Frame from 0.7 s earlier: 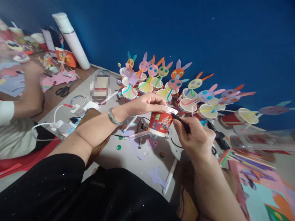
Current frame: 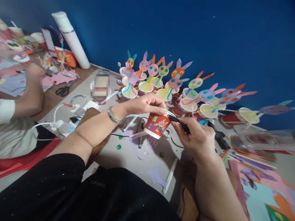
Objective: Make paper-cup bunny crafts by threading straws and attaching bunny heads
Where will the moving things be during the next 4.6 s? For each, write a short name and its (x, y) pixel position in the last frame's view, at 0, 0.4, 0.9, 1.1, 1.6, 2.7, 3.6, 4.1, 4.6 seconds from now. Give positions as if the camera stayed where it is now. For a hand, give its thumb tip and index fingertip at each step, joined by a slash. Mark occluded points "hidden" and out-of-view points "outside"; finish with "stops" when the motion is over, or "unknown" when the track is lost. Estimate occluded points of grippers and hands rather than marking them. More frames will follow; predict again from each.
red printed paper cup: (158, 125) (158, 125) (159, 124) (159, 124) (167, 112) (166, 117) (163, 120) (162, 123) (156, 133)
small dark thread snips: (180, 124) (180, 124) (180, 123) (180, 122) (188, 116) (178, 116) (175, 117) (188, 121) (173, 133)
left hand: (174, 116)/(162, 117) (171, 117)/(161, 117) (171, 114)/(162, 116) (172, 114)/(163, 115) (172, 103)/(169, 105) (163, 117)/(158, 113) (163, 118)/(161, 116) (165, 122)/(162, 118) (165, 132)/(162, 128)
right hand: (172, 123)/(176, 122) (172, 123)/(175, 123) (173, 122)/(174, 122) (172, 122)/(174, 121) (176, 115)/(185, 118) (160, 119)/(170, 119) (160, 118)/(174, 121) (176, 117)/(176, 123) (168, 133)/(172, 134)

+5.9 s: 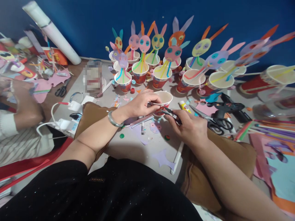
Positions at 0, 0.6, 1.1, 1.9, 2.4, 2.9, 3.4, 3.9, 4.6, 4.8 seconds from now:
red printed paper cup: (161, 103) (161, 105) (161, 106) (167, 107) (169, 107) (169, 108) (169, 108) (170, 107) (167, 108) (164, 112)
small dark thread snips: (172, 115) (172, 116) (174, 115) (178, 114) (177, 114) (177, 113) (177, 113) (179, 113) (183, 109) (181, 110)
left hand: (160, 107)/(158, 108) (162, 108)/(159, 109) (165, 108)/(160, 108) (169, 104)/(164, 106) (170, 104)/(163, 106) (170, 104)/(164, 107) (171, 105)/(164, 107) (169, 104)/(163, 106) (168, 101)/(163, 104) (169, 104)/(162, 106)
right hand: (166, 115)/(170, 113) (166, 116)/(171, 118) (168, 115)/(172, 117) (171, 113)/(175, 115) (170, 113)/(174, 117) (170, 112)/(174, 115) (170, 112)/(174, 116) (172, 111)/(175, 115) (175, 110)/(179, 110) (173, 111)/(176, 110)

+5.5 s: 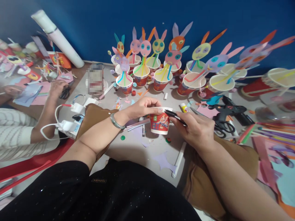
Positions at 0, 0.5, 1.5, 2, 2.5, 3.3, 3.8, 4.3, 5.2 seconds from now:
red printed paper cup: (160, 121) (158, 124) (157, 125) (157, 124) (162, 124) (170, 104) (175, 103) (173, 100) (176, 103)
small dark thread snips: (175, 117) (172, 118) (170, 118) (171, 117) (176, 123) (176, 111) (171, 120) stops
left hand: (169, 114)/(159, 112) (166, 117)/(159, 114) (166, 116)/(159, 115) (166, 116)/(159, 114) (171, 115)/(164, 115) (166, 103)/(160, 104) (167, 105)/(159, 108) (168, 104)/(160, 109) (169, 105)/(162, 110)
right hand: (171, 118)/(172, 114) (169, 120)/(171, 116) (170, 121)/(170, 117) (169, 120)/(171, 117) (166, 121)/(173, 116) (174, 114)/(172, 120) (171, 111)/(164, 120) stops

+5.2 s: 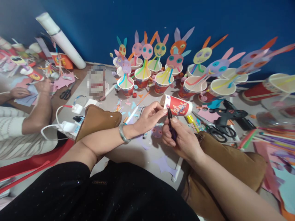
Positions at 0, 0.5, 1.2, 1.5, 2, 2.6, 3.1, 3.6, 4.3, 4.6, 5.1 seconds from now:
red printed paper cup: (177, 106) (177, 106) (177, 106) (177, 106) (167, 107) (168, 106) (168, 106) (167, 107) (165, 111) (164, 113) (162, 115)
left hand: (170, 108)/(162, 113) (171, 109)/(162, 113) (171, 110)/(163, 113) (173, 111)/(164, 113) (164, 100)/(161, 103) (166, 105)/(165, 106) stops
right hand: (171, 116)/(166, 123) (170, 116)/(166, 123) (170, 116)/(167, 123) (170, 116)/(168, 124) (173, 115)/(168, 123) (175, 115)/(167, 123) (177, 115)/(168, 122) (174, 115)/(169, 123) stops

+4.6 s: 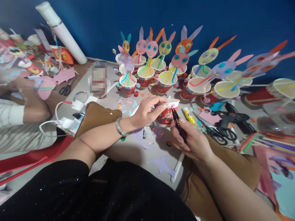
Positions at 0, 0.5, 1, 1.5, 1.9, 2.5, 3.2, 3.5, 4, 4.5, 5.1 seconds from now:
red printed paper cup: (166, 113) (164, 115) (163, 117) (160, 122) stops
left hand: (169, 106)/(169, 106) (169, 106)/(170, 107) (170, 107)/(170, 109) (168, 108)/(169, 112) (167, 110)/(169, 112) (167, 111)/(169, 112) (168, 108)/(169, 112) (169, 108)/(169, 112) stops

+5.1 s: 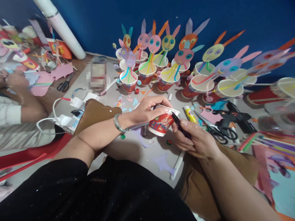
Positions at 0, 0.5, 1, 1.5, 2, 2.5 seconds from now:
red printed paper cup: (162, 122) (162, 120) (170, 110) (177, 108) (178, 109) (179, 109)
small dark thread snips: (181, 126) (180, 124) (179, 123) (175, 121) (175, 118) (174, 117)
left hand: (172, 109)/(169, 112) (174, 108)/(165, 111) (171, 104)/(165, 107) (171, 108)/(167, 109) stops
right hand: (179, 119)/(174, 129) (179, 117)/(173, 127) (178, 116)/(171, 126) (174, 120)/(173, 129) (172, 120)/(173, 128) (171, 121)/(174, 127)

